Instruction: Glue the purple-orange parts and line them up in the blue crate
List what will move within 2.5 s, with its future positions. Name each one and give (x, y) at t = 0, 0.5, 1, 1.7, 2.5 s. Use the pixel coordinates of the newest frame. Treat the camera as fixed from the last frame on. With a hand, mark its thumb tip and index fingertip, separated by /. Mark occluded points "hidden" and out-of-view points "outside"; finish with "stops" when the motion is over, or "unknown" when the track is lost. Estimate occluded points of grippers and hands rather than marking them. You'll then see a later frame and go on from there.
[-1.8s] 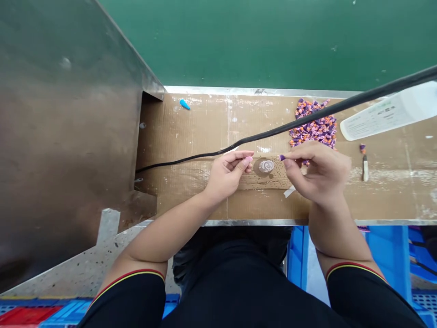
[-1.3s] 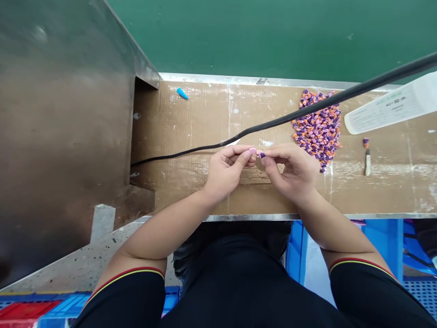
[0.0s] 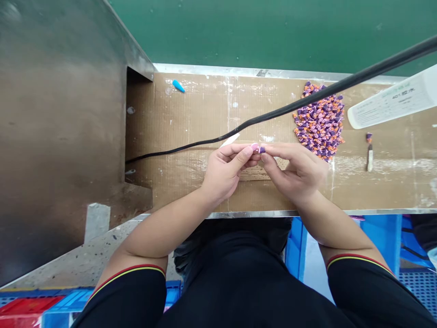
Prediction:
purple-orange plastic part: (262, 149) (260, 151) (261, 151) (262, 152) (282, 177)
small pink round base: (255, 147) (255, 148) (257, 150) (259, 151) (279, 176)
left hand: (259, 148)/(256, 148) (259, 151)/(256, 150) (258, 154)/(259, 153) (261, 159)/(261, 153) (255, 154)/(257, 148)
right hand: (263, 153)/(261, 153) (261, 154)/(259, 156) (261, 153)/(261, 158) (262, 154)/(260, 158) (286, 178)/(279, 178)

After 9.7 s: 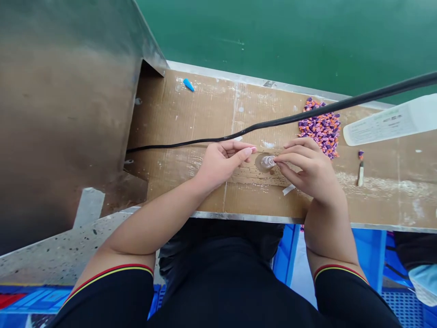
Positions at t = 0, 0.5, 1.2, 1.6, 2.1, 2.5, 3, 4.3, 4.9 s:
purple-orange plastic part: (273, 160) (277, 156) (268, 158) (268, 160) (261, 161) (262, 163) (267, 162) (263, 162) (269, 159)
left hand: (257, 151)/(255, 150) (258, 148)/(254, 150) (265, 151)/(260, 152) (268, 158)/(261, 155) (264, 159)/(262, 164) (260, 152)/(260, 166) (258, 154)/(262, 156) (262, 157)/(252, 158) (261, 154)/(256, 150)
right hand: (276, 162)/(270, 163) (279, 158)/(276, 158) (269, 160)/(264, 159) (270, 161)/(265, 161) (264, 163)/(260, 165) (263, 165)/(260, 165) (267, 164)/(265, 162) (264, 164)/(262, 163) (268, 163)/(266, 162)

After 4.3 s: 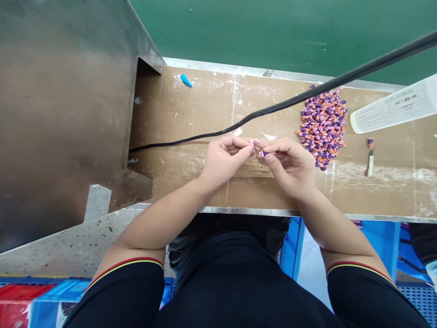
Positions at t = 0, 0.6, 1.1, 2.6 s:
small pink round base: (252, 144) (255, 142) (260, 145) (263, 145)
left hand: (261, 148)/(252, 151) (260, 145)/(256, 142) (263, 146)/(259, 150) (260, 154)/(264, 146)

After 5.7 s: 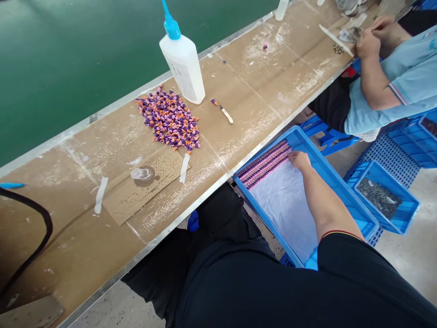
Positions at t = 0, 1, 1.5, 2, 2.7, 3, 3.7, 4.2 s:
purple-orange plastic part: hidden hidden hidden (157, 143) (127, 176) (124, 177) (127, 180) (122, 181)
small pink round base: hidden hidden hidden hidden (99, 194) (93, 193) (85, 195) (83, 197)
right hand: (284, 157)/(288, 155) (188, 155)/(191, 148) (158, 144)/(162, 145) (155, 145)/(154, 143) (125, 176)/(126, 179) (125, 177)/(124, 181) (131, 180)/(127, 185) (128, 180)/(119, 185)

